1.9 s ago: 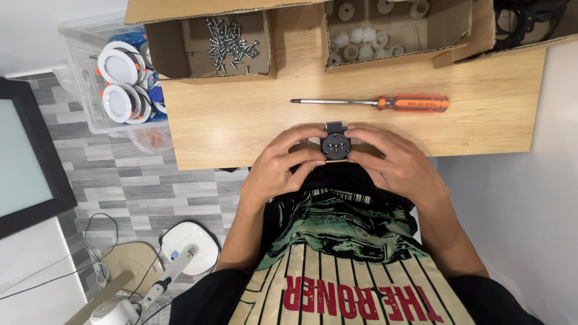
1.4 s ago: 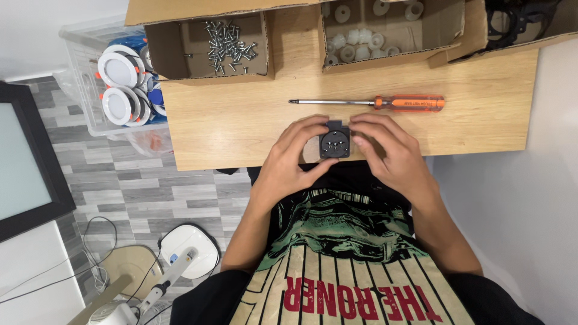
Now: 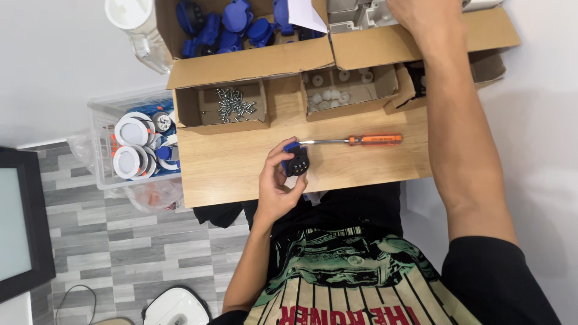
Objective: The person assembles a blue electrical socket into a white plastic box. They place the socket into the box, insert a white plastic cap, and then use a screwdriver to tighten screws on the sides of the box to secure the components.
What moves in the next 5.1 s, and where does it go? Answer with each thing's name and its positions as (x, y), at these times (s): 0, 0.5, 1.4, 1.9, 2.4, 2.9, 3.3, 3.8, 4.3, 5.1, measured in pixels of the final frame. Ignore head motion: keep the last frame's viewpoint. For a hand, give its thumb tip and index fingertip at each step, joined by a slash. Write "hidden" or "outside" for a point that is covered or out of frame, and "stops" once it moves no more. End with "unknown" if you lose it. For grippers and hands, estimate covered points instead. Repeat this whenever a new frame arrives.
blue and black electrical socket: (295, 160) (298, 158) (282, 173) (306, 175) (334, 170) (334, 167) (333, 166) (333, 167) (330, 169) (319, 167)
white plastic box: hidden hidden (335, 159) (334, 166) (336, 168) (335, 167) (334, 166) (333, 167) (328, 171) (318, 170)
left hand: (305, 174)/(294, 156) (302, 174)/(297, 156) (292, 190)/(269, 154) (323, 195)/(296, 163) (343, 182)/(335, 161) (345, 185)/(337, 161) (343, 180)/(335, 166) (341, 181)/(334, 164) (339, 189)/(326, 164) (326, 181)/(326, 160)

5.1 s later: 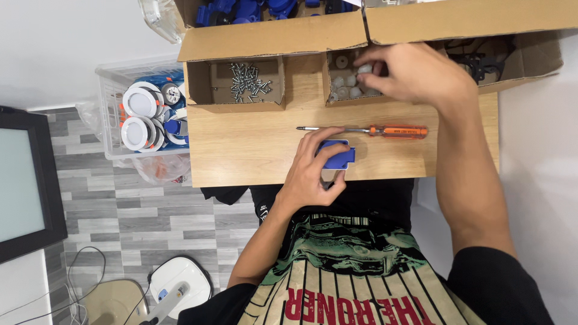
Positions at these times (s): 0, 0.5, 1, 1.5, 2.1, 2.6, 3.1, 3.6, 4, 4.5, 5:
blue and black electrical socket: (337, 155) (336, 156) (336, 155) (335, 160) (339, 171) (338, 172) (342, 166) stops
small white plastic cap: (365, 70) (387, 133) (365, 152) (359, 161) (362, 166) hidden hidden hidden hidden hidden hidden
orange-handled screwdriver: (375, 131) (375, 131) (375, 131) (375, 131) (375, 131) (375, 131) (377, 133) (384, 114) (305, 81) (299, 81) (391, 107)
left hand: (343, 171)/(346, 148) (344, 173)/(342, 147) (348, 167)/(335, 136) (352, 171)/(332, 138) (355, 181)/(335, 151) (353, 181)/(333, 155) (353, 183)/(336, 152) (354, 181)/(338, 151) (352, 179)/(337, 150) (353, 178)/(338, 149) (332, 183)/(319, 148)
right hand: (366, 77)/(359, 64) (383, 141)/(383, 129) (362, 159)/(365, 147) (357, 163)/(357, 156) (359, 169)/(360, 158) (367, 162)/(368, 155) (393, 140)/(402, 130) (430, 127)/(453, 111) (319, 92)/(325, 80) (311, 95)/(319, 80) (428, 125)/(463, 110)

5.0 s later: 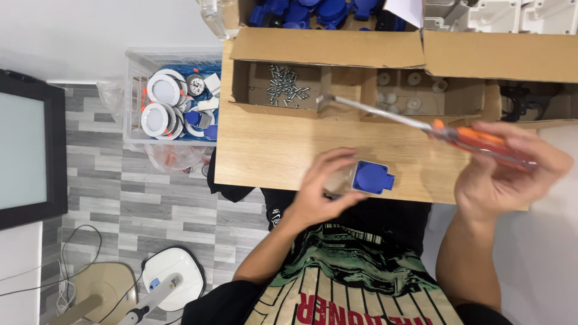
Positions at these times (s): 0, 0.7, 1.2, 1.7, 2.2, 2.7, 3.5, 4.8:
orange-handled screwdriver: (440, 130) (455, 191) (444, 183) (441, 183) (514, 191) (522, 173) (474, 166) (460, 172)
small metal screw: (321, 99) (340, 166) (329, 165) (331, 166) (360, 168) (419, 178) (422, 169) (415, 169)
left hand: (363, 198)/(353, 160) (339, 168)/(340, 161) (324, 167)/(325, 162) (329, 170)/(328, 166) (375, 188)/(370, 163) (392, 200)/(380, 166) stops
right hand: (480, 154)/(519, 143) (499, 217)/(530, 203) (488, 202)/(508, 190) (483, 201)/(502, 190) outside/(577, 181) (574, 190)/outside (459, 176)/(514, 147) (455, 189)/(467, 167)

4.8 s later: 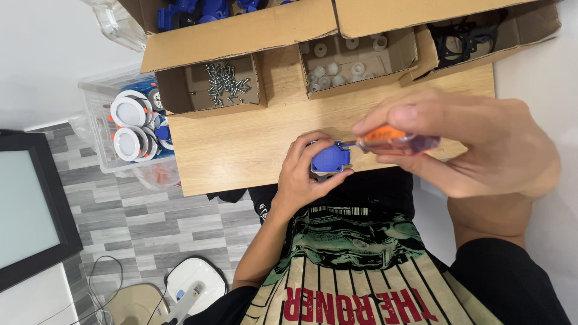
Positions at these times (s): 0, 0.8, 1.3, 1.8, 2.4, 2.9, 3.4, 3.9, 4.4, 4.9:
orange-handled screwdriver: (368, 142) (364, 141) (367, 154) (364, 151) (363, 145) (363, 150) (370, 145) (373, 159) (357, 168) (368, 171)
right hand: (386, 156)/(386, 131) (365, 162)/(376, 118) (402, 167)/(369, 139) (374, 182)/(356, 132) (344, 156)/(361, 117) (359, 167)/(363, 134) (368, 188)/(356, 132) (365, 167)/(361, 140) (321, 183)/(336, 142) (358, 173)/(345, 154)

